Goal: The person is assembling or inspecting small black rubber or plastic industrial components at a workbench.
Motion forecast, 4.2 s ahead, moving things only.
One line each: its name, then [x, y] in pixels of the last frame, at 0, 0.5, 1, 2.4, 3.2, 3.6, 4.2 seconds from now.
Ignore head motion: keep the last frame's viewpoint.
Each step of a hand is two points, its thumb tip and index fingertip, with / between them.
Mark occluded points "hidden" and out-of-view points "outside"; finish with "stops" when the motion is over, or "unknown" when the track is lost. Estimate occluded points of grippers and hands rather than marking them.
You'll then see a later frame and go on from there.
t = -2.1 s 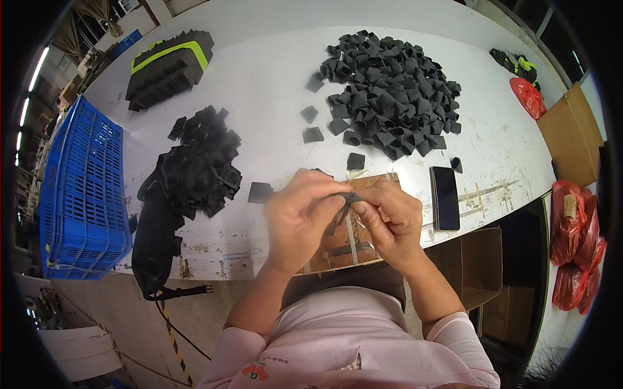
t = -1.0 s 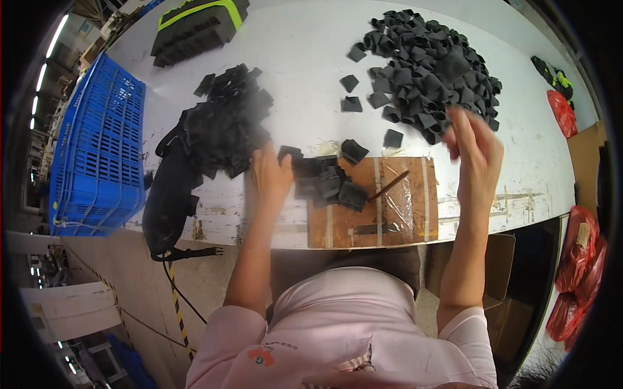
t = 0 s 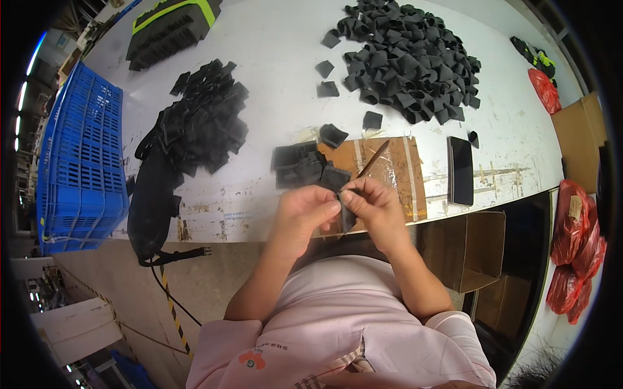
small black fabric sleeve: [346, 210] [356, 192] [386, 173] [369, 145] [370, 149] [378, 146] hidden
left hand: [336, 206]/[338, 203] [344, 193]/[337, 180] [352, 165]/[354, 151] [327, 143]/[328, 141] [331, 152]/[329, 151] [363, 148]/[359, 142] [322, 134]/[318, 132]
right hand: [343, 194]/[342, 195] [362, 191]/[363, 184] [397, 151]/[390, 172] [366, 163]/[377, 149] [369, 159]/[378, 148] [371, 157]/[380, 146] [386, 177]/[381, 182]

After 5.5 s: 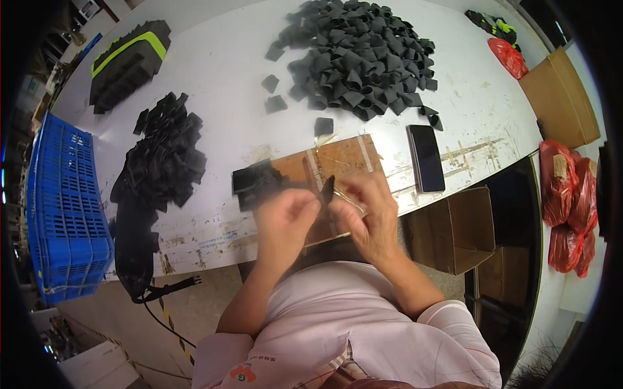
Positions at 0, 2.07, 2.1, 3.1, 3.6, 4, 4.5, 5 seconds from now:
small black fabric sleeve: [327, 191] [313, 167] [313, 166] [288, 163] [324, 167] [345, 85] hidden hidden
small black fabric sleeve: hidden hidden hidden hidden hidden [296, 193] [298, 194] [312, 211]
left hand: [313, 203]/[313, 202] [299, 159]/[296, 151] [297, 157]/[295, 151] [259, 162]/[265, 161] [296, 165]/[311, 148] [278, 177]/[282, 167] [294, 199]/[291, 196] [315, 221]/[300, 196]
right hand: [335, 197]/[344, 186] [305, 183]/[316, 158] [305, 182]/[316, 157] [307, 171]/[316, 168] [313, 179]/[323, 168] [331, 117]/[342, 137] [320, 224]/[323, 218] [325, 207]/[320, 207]

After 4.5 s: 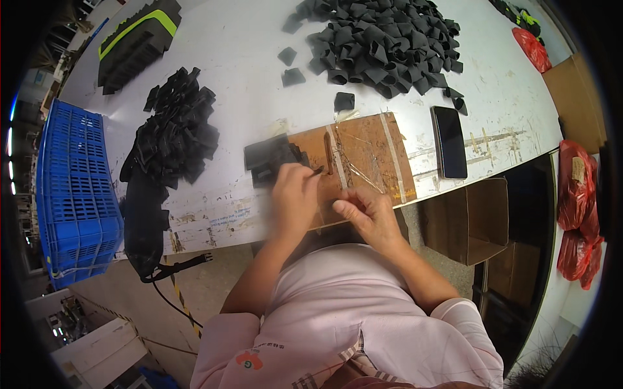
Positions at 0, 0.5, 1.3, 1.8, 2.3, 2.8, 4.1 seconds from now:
small black fabric sleeve: [315, 173] [330, 192] [349, 214] [342, 188] [342, 182] [327, 168] [341, 141]
left hand: [310, 178]/[307, 175] [332, 203]/[318, 176] [336, 200]/[339, 203] [336, 197]/[336, 198] [337, 182]/[334, 176] [300, 165]/[307, 143] [327, 141]/[332, 124]
right hand: [337, 205]/[340, 199] [343, 187]/[338, 188] [352, 192]/[344, 189] [347, 195]/[355, 185] [353, 182]/[351, 176] [348, 139]/[349, 163] [330, 157]/[335, 138]

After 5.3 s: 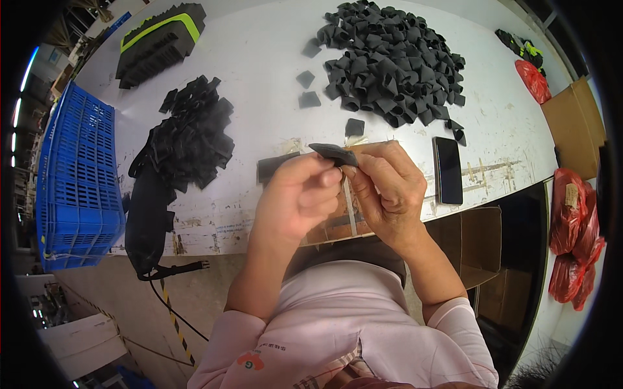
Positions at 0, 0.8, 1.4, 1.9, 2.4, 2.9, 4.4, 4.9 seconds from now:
small black fabric sleeve: hidden [298, 179] [323, 208] [321, 207] [338, 197] [344, 169] [343, 135] hidden
left hand: [321, 155]/[331, 164] [293, 191]/[296, 186] [310, 213]/[311, 206] [318, 210]/[317, 207] [325, 192]/[324, 180] [323, 162]/[329, 145] [302, 164]/[308, 165] [310, 217]/[318, 211]
right hand: [349, 169]/[353, 159] [335, 207]/[338, 222] [329, 195]/[322, 203] [327, 212]/[330, 201] [356, 192]/[349, 202] [355, 149]/[353, 171] [361, 142]/[362, 150] [332, 206]/[330, 215]

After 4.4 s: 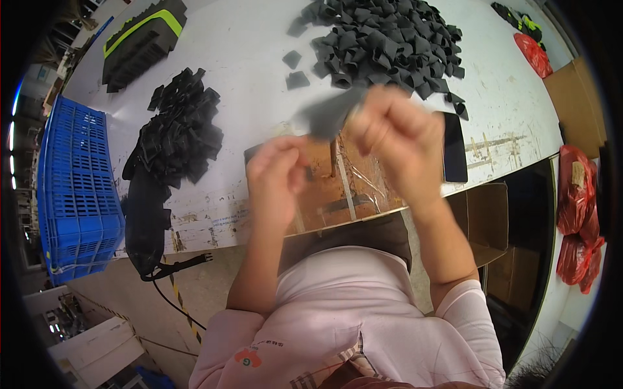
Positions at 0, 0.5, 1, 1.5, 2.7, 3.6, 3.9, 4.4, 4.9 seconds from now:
small black fabric sleeve: hidden [324, 187] [329, 196] [339, 187] [346, 145] [315, 144] [308, 142] [333, 151] [361, 87]
left hand: [292, 148]/[299, 148] [306, 202]/[314, 196] [318, 201]/[318, 198] [330, 187]/[327, 181] [335, 146]/[335, 121] [278, 141]/[290, 133] [274, 143]/[285, 133] [329, 151]/[327, 139] [311, 166]/[300, 153]
right hand: [350, 119]/[352, 128] [329, 189]/[327, 199] [329, 183]/[325, 186] [349, 188]/[346, 183] [348, 157]/[365, 128] [331, 159]/[342, 134] [342, 154]/[341, 132] [351, 163]/[346, 146] [371, 104]/[367, 112]

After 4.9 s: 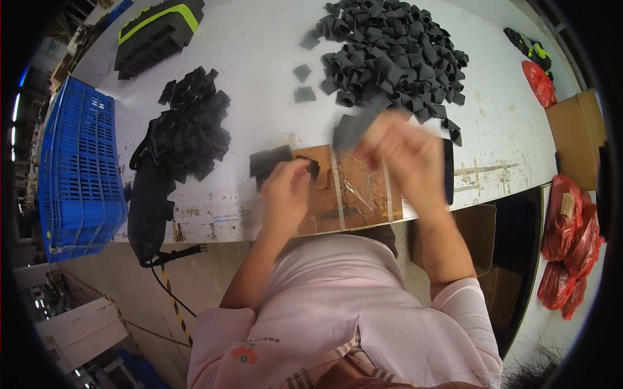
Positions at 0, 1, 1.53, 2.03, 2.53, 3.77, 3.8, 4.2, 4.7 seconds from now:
small black fabric sleeve: [308, 167] [351, 202] [347, 210] [344, 205] [331, 195] [333, 179] [340, 182] [315, 174] [332, 178]
left hand: [309, 178]/[301, 165] [333, 205]/[337, 197] [333, 210]/[335, 204] [327, 205]/[329, 203] [324, 199]/[322, 195] [326, 176]/[327, 155] [333, 180]/[340, 163] [288, 178]/[291, 166] [320, 176]/[325, 167]
right hand: [366, 142]/[362, 145] [358, 186]/[350, 185] [347, 196]/[343, 189] [346, 192]/[340, 184] [336, 206]/[338, 192] [347, 178]/[355, 161] [348, 189]/[359, 161] [328, 186]/[336, 169] [332, 196]/[339, 181]

